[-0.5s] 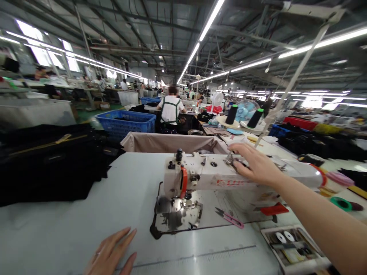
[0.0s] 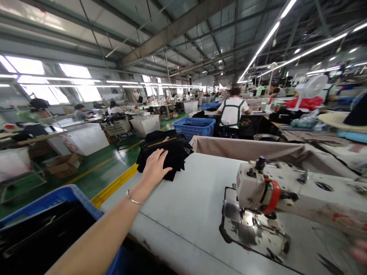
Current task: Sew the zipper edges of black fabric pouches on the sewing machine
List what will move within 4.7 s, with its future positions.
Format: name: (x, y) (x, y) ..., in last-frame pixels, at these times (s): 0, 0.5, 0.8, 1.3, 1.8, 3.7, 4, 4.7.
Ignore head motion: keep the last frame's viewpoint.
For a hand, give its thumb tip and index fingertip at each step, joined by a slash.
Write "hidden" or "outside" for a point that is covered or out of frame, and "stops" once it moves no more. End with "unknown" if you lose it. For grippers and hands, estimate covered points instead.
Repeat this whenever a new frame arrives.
black zippered fabric pouch: (161, 148) (176, 151) (200, 246) outside outside (204, 237) (204, 236) (206, 222)
left hand: (170, 165)/(169, 154) (180, 174)/(182, 171) (215, 262)/(213, 229) (224, 255)/(221, 240) outside/(228, 254) (233, 228)/(239, 228) (234, 228)/(240, 229) (236, 205)/(235, 201)

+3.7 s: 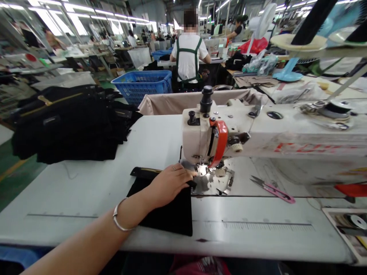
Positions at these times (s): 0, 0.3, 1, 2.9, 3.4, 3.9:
black zippered fabric pouch: (163, 201) (164, 200) (166, 187) (171, 182) (171, 182) (174, 180)
left hand: (189, 184)/(195, 181) (189, 183)/(195, 182) (192, 161)/(191, 157) (188, 179)/(200, 176) (188, 177)/(200, 174) (187, 192)/(199, 182)

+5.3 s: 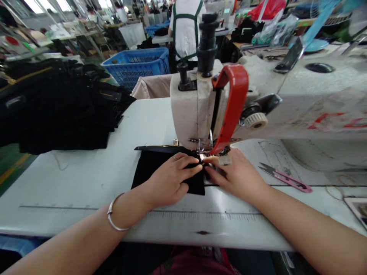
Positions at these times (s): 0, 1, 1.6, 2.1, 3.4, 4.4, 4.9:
black zippered fabric pouch: (169, 170) (169, 169) (168, 170) (168, 163) (169, 157) (165, 141) (197, 207)
left hand: (183, 181)/(203, 169) (176, 173)/(199, 162) (189, 185)/(204, 171) (191, 176)/(206, 165) (195, 183)/(201, 182) (190, 155)/(196, 155) (191, 169)/(196, 168)
right hand: (211, 166)/(208, 160) (220, 168)/(218, 160) (208, 197)/(207, 199) (206, 192)/(200, 190) (211, 190)/(200, 183) (207, 178)/(200, 167) (210, 176)/(201, 170)

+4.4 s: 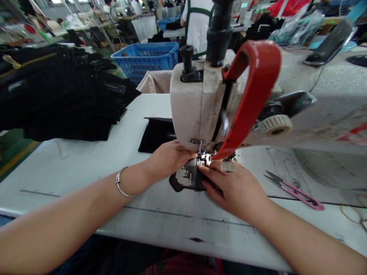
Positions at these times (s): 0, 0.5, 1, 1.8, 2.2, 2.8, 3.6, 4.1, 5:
black zippered fabric pouch: (166, 138) (193, 211) (179, 201) (171, 188) (167, 187) (176, 195) (177, 195) (177, 186) (177, 188)
left hand: (191, 155)/(197, 156) (191, 171)/(196, 170) (186, 167)/(196, 165) (153, 199)/(152, 166) (146, 198)/(148, 169) (165, 225)/(186, 205) (195, 189)/(203, 176) (196, 226)/(203, 213) (188, 231)/(199, 229)
right hand: (207, 181)/(201, 169) (210, 179)/(202, 172) (210, 188)/(201, 181) (199, 207)/(189, 197) (198, 177)/(194, 171) (199, 245)/(191, 237) (203, 246)/(193, 240) (207, 237)/(201, 237) (213, 256)/(203, 247)

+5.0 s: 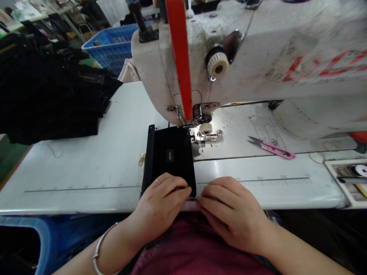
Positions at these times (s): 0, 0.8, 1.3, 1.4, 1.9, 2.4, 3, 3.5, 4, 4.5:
black zippered fabric pouch: (170, 163) (170, 163) (169, 157) (169, 154) (166, 137) (163, 124) (158, 116) (153, 121) (167, 169) (166, 167)
left hand: (184, 195)/(194, 192) (184, 202)/(195, 196) (185, 198)/(195, 194) (183, 195)/(193, 189) (183, 172)/(191, 168) (183, 150)/(189, 148) (182, 138)/(189, 137) (182, 138)/(188, 139) (179, 151)/(185, 143) (177, 156)/(192, 149)
right hand: (207, 208)/(198, 204) (206, 206)/(196, 203) (205, 204)/(190, 197) (204, 201)/(189, 194) (200, 178)/(192, 174) (198, 164)/(189, 153) (197, 160)/(190, 150) (195, 158)/(188, 150) (205, 159)/(190, 154) (208, 159)/(193, 156)

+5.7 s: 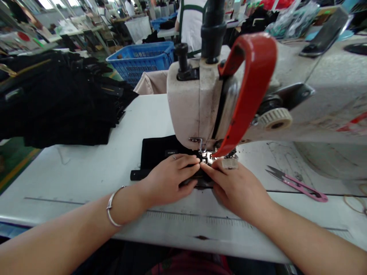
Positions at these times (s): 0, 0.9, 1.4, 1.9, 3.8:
black zippered fabric pouch: (166, 159) (164, 150) (161, 152) (161, 145) outside
left hand: (195, 180)/(202, 168) (196, 171)/(199, 168) (198, 170)/(201, 170) (198, 162)/(200, 162) outside
right hand: (217, 179)/(202, 167) (214, 173)/(215, 174) (212, 173)/(202, 171) (214, 168)/(203, 163) unknown

